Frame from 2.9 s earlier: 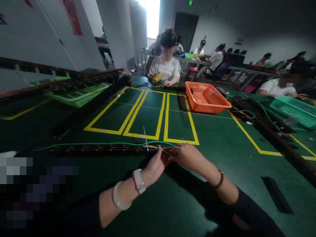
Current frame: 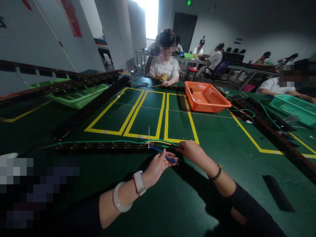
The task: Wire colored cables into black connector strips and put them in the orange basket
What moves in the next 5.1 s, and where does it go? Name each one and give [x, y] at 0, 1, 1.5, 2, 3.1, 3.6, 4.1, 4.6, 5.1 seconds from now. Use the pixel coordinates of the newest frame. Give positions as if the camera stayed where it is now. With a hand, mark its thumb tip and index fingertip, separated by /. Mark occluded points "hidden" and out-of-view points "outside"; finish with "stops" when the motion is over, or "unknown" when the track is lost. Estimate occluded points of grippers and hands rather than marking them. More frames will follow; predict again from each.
left hand: [167, 150]/[174, 155] [174, 154]/[179, 164] [176, 155]/[182, 167] [176, 157]/[182, 167] [163, 147]/[169, 146] [162, 146]/[166, 146] [163, 146]/[170, 148] [163, 146]/[168, 149] [162, 146]/[167, 149]
right hand: [178, 150]/[180, 151] [173, 151]/[174, 153] [166, 153]/[163, 138] [162, 152]/[164, 151] [168, 150]/[166, 150] [164, 154]/[160, 144] [172, 164]/[173, 161] [176, 139]/[177, 141] [169, 136]/[172, 135]

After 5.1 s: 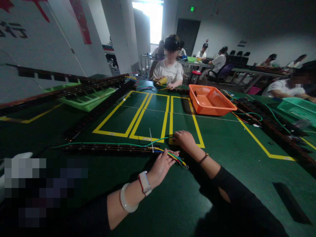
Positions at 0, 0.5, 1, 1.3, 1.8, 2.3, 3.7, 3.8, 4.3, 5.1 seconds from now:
left hand: [167, 149]/[172, 152] [167, 149]/[172, 150] [167, 148]/[172, 149] [170, 152]/[172, 151] [169, 149]/[172, 150] [169, 149]/[174, 149] [168, 150]/[175, 154] [168, 150]/[174, 153] [175, 154]/[181, 162] [175, 152]/[185, 169]
right hand: [174, 139]/[176, 138] [176, 158]/[177, 154] [178, 155]/[175, 154] [174, 150]/[174, 146] [177, 147]/[172, 147] [178, 150]/[173, 148] [175, 161]/[176, 154] [177, 160]/[173, 154] [180, 155]/[177, 157] [167, 155]/[171, 150]

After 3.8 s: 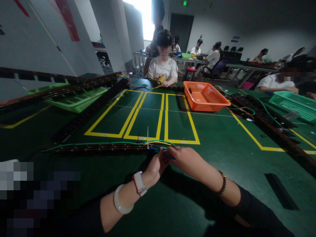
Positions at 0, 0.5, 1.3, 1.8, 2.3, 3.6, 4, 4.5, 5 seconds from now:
left hand: [163, 148]/[169, 151] [170, 152]/[176, 160] [170, 151]/[180, 167] [164, 148]/[174, 152] [162, 149]/[165, 146] [163, 147]/[169, 149] [164, 148]/[169, 148] [164, 149]/[168, 150] [167, 151]/[171, 150]
right hand: [172, 158]/[168, 152] [175, 153]/[172, 155] [162, 153]/[167, 149] [164, 148]/[168, 150] [164, 155]/[160, 148] [170, 136]/[172, 136] [168, 141]/[169, 140] [171, 156]/[170, 154] [170, 147]/[165, 146]

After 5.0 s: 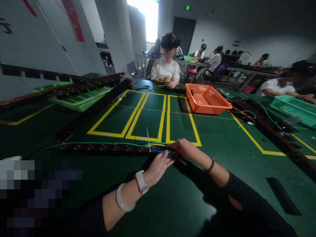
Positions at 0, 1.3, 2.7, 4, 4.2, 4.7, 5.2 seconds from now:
black connector strip with green wire and white zip tie: [118, 149] [118, 148] [118, 148] [130, 133] [170, 116] [217, 93] [207, 99]
left hand: [169, 152]/[173, 151] [167, 150]/[173, 151] [178, 159]/[185, 181] [184, 172]/[182, 189] [184, 171]/[183, 189] [184, 172]/[183, 189] [180, 170]/[182, 179]
right hand: [172, 148]/[167, 147] [179, 156]/[181, 158] [173, 155]/[174, 158] [171, 135]/[170, 126] [202, 122]/[205, 113] [229, 102]/[234, 97] [213, 106]/[223, 101]

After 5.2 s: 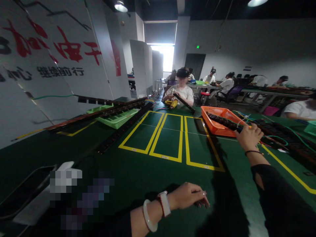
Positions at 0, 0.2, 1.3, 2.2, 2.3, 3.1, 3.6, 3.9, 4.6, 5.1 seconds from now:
black connector strip with green wire and white zip tie: [226, 122] [224, 123] [191, 113] stops
black connector strip with short colored cables: [125, 126] [125, 126] hidden [144, 116] [146, 119] [160, 152] [156, 151] [151, 151] [139, 157] [132, 154]
left hand: [208, 194]/[209, 207] [184, 169]/[184, 165] unknown
right hand: [234, 129]/[244, 125] [225, 135]/[231, 125] [197, 172]/[195, 162] [197, 172]/[194, 164] [197, 172]/[194, 164] [206, 155]/[206, 154] [205, 157]/[206, 155] [201, 159]/[200, 157] [191, 183]/[191, 168] [195, 182]/[196, 179]

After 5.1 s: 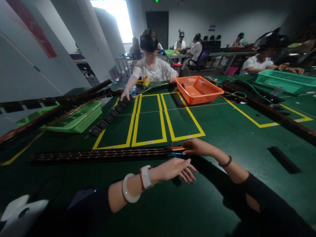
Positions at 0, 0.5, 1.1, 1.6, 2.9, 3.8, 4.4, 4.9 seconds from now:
left hand: [191, 160]/[198, 174] [182, 149]/[194, 152] [179, 151]/[184, 153] [180, 150]/[186, 154] [179, 150]/[184, 150] [180, 151]/[187, 151] [184, 152]/[191, 152] [192, 159]/[197, 159]
right hand: [182, 155]/[182, 151] [181, 154]/[184, 155] [181, 158]/[179, 156] [185, 157]/[185, 156] [187, 153]/[196, 154] [187, 148]/[197, 150] [187, 153]/[195, 158] [184, 147]/[183, 142]

